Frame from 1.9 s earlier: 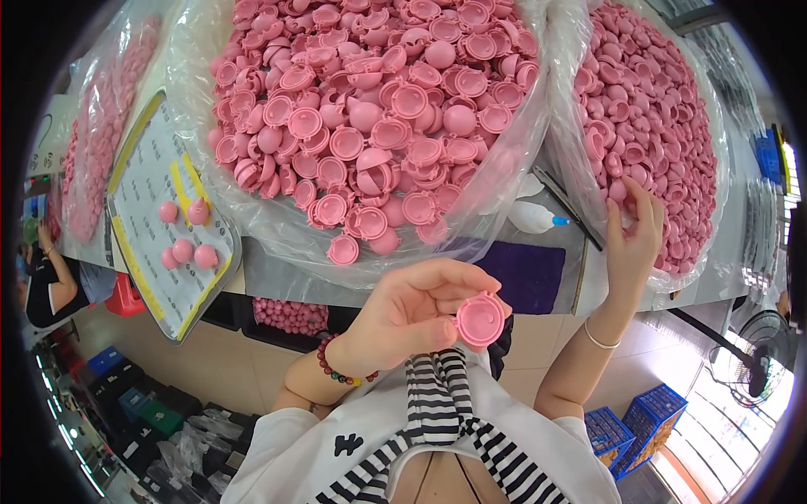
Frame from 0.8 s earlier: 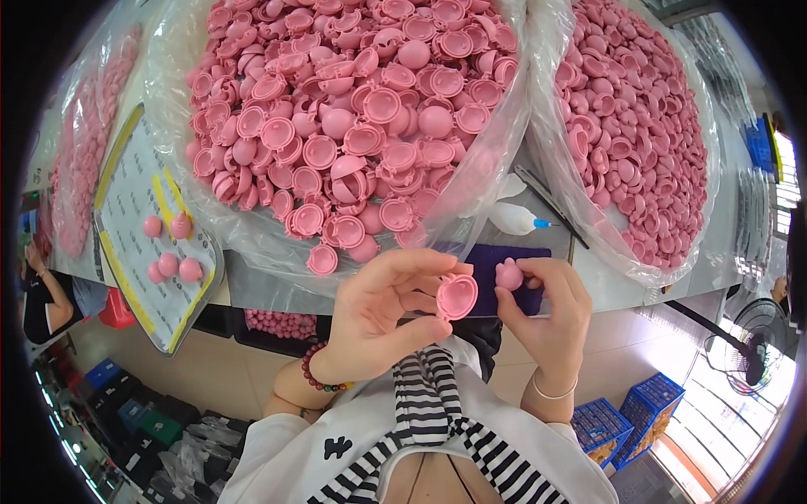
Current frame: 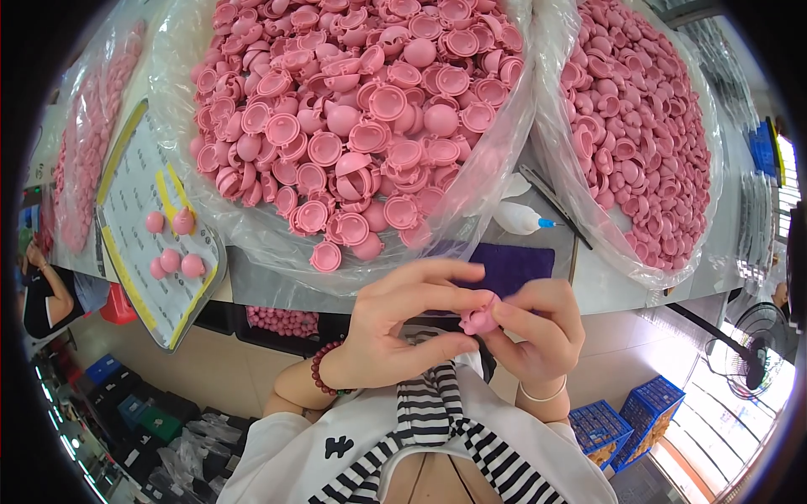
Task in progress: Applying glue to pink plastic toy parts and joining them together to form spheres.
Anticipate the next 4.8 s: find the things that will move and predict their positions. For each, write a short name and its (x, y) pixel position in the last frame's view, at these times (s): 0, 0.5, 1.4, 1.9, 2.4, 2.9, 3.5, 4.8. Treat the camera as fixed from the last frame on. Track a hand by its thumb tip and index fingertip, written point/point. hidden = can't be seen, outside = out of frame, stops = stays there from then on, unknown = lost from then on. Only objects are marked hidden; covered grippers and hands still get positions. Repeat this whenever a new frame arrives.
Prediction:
glue bottle with blue nozzle: (520, 219) (520, 219) (575, 268) (607, 290) (580, 301) (529, 335) (565, 380) (559, 368)
pink rimmed half shell: (472, 321) (466, 326) (427, 330) (170, 245) stops
small pink eared cap: (483, 318) (472, 321) (427, 330) (170, 245) stops
pink rimmed half shell: (311, 217) (311, 217) (311, 217) (311, 217) (286, 234) (464, 322) (466, 316) (460, 314)
left hand: (469, 345)/(479, 293) (471, 356)/(477, 294) (400, 366)/(451, 306) (187, 234)/(171, 219) (286, 238)/(276, 239) (463, 336)/(465, 288) (449, 349)/(463, 283) (449, 344)/(459, 288)
right hand: (482, 319)/(500, 304) (472, 338)/(489, 336) (556, 263)/(573, 247) (589, 283)/(606, 263) (556, 310)/(571, 276) (515, 364)/(497, 309) (548, 441)/(557, 344) (552, 433)/(547, 319)

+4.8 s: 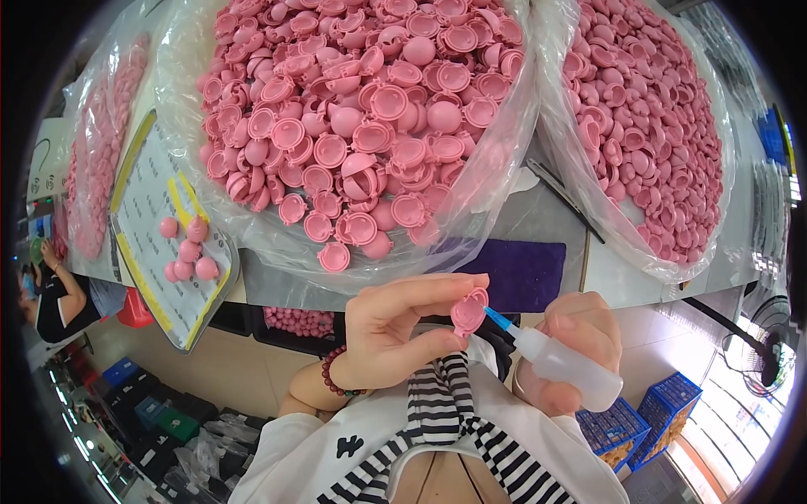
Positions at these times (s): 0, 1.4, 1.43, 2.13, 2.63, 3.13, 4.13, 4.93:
glue bottle with blue nozzle: (564, 365) (528, 220) (528, 220) (528, 220) (528, 220) (528, 220) (528, 220) (576, 259)
pink rimmed half shell: (469, 311) (447, 329) (451, 325) (445, 317) (461, 301) (474, 300) (476, 322) (416, 354)
small pink eared cap: hidden hidden hidden (638, 232) (520, 302) (525, 293) (483, 316) (418, 354)
left hand: (458, 341)/(466, 284) (408, 354)/(446, 287) (423, 356)/(449, 286) (401, 320)/(462, 275) (448, 333)/(454, 267) (463, 332)/(463, 267) (483, 342)/(488, 289) (415, 381)/(431, 322)
right hand: (559, 433)/(555, 315) (638, 221)/(647, 208) (639, 224)/(648, 211) (638, 231)/(650, 212) (538, 299)/(541, 287) (526, 312)/(539, 281) (487, 326)/(502, 325) (560, 263)/(577, 242)

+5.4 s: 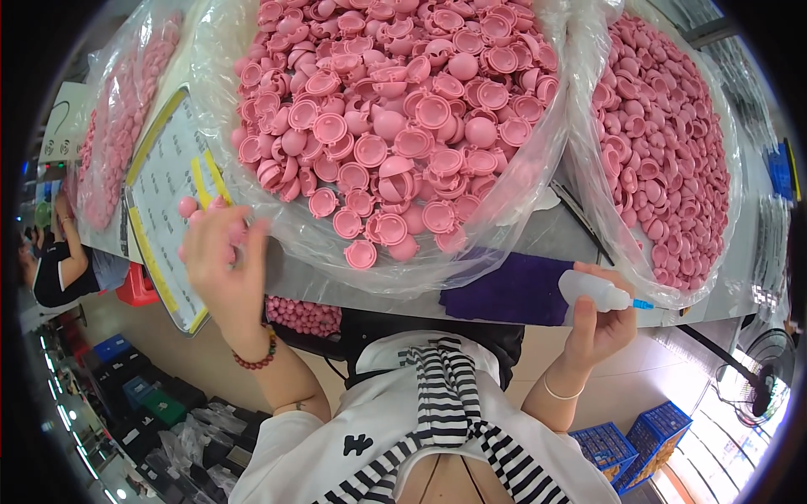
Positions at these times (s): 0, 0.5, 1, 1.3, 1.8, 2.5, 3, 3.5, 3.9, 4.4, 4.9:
glue bottle with blue nozzle: (596, 292) (561, 325) (572, 322) (606, 348) (584, 374) (586, 371) (583, 365) (555, 235) stops
pink rimmed half shell: (323, 202) (473, 314) (507, 329) (500, 320) (499, 319) (496, 324) (486, 309) (486, 317) (489, 329) (492, 319) (505, 310)
small pink eared cap: hidden hidden hidden hidden hidden hidden hidden hidden (630, 237) (545, 291) (544, 316)
left hand: (269, 223)/(252, 210) (446, 328)/(454, 310) (491, 353)/(507, 301) (484, 350)/(498, 297) (484, 347)/(496, 296) (483, 360)/(493, 303) (475, 341)/(482, 291) (454, 335)/(481, 279) (462, 364)/(479, 301) (463, 355)/(480, 290) (486, 336)/(501, 285)
right hand: (580, 293)/(599, 274) (565, 347)/(550, 300) (571, 353)/(575, 284) (591, 412)/(594, 327) (556, 433)/(560, 343) (565, 424)/(570, 339) (580, 419)/(560, 332) (557, 252)/(584, 227) (635, 248)/(645, 235) (550, 299)/(560, 282) (539, 315)/(555, 290)

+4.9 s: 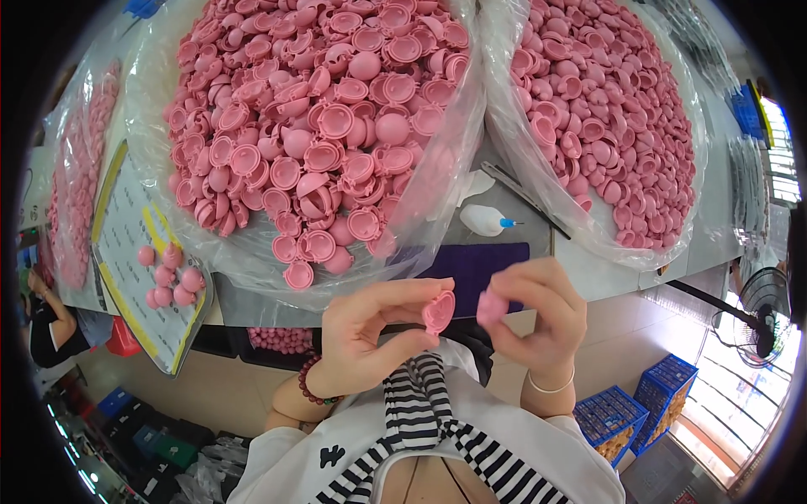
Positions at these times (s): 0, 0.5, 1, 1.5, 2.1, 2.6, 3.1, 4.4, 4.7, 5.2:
glue bottle with blue nozzle: (485, 220) (485, 220) (485, 220) (485, 220) (558, 273) (549, 278) (536, 296) (511, 374) (505, 374) (513, 361)
pink rimmed half shell: (439, 311) (446, 316) (440, 328) (383, 330) (200, 289) (187, 279) (176, 270) stops
small pink eared cap: (492, 307) (458, 312) (448, 323) (384, 322) (202, 289) hidden hidden hidden hidden hidden
pink rimmed half shell: (285, 248) (285, 248) (285, 248) (285, 248) (285, 248) (285, 248) (274, 252) (429, 312) stops
left hand: (429, 339)/(432, 285) (446, 340)/(447, 293) (448, 343)/(450, 299) (333, 342)/(415, 315) (220, 299)/(201, 274) (214, 268)/(193, 248) (278, 266)/(264, 243) (418, 336)/(428, 276) (421, 339)/(427, 281) (421, 344)/(427, 286)
right hand: (489, 307)/(496, 279) (456, 319)/(468, 298) (451, 333)/(464, 331) (480, 251)/(518, 211) (541, 268)/(552, 252) (532, 272)/(548, 257) (520, 296)/(540, 273) (517, 434)/(509, 340) (507, 431)/(502, 333) (533, 422)/(514, 312)

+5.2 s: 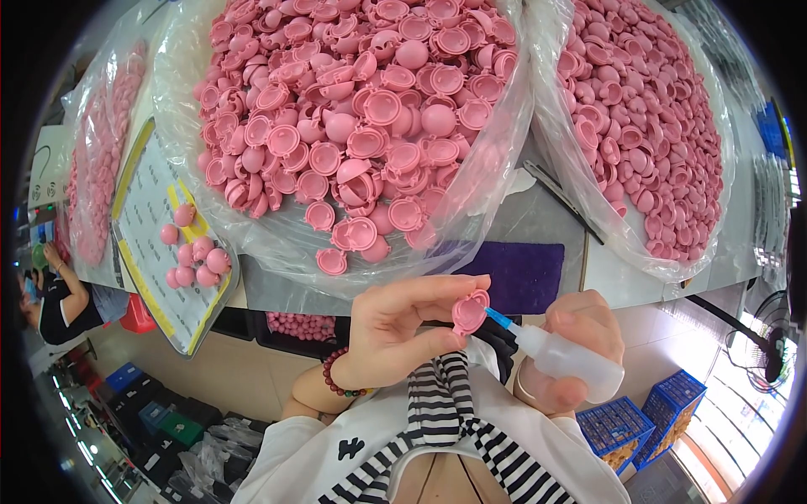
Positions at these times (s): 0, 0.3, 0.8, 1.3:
glue bottle with blue nozzle: (566, 360) (567, 355) (523, 218) (514, 223)
pink rimmed half shell: (470, 312) (463, 308) (446, 329) (463, 317)
left hand: (457, 340)/(469, 281) (459, 336)/(462, 290) (421, 344)/(438, 294) (443, 352)/(457, 269)
right hand: (568, 423)/(556, 313) (572, 416)/(563, 311) (534, 233)/(561, 198) (636, 213)/(651, 191)

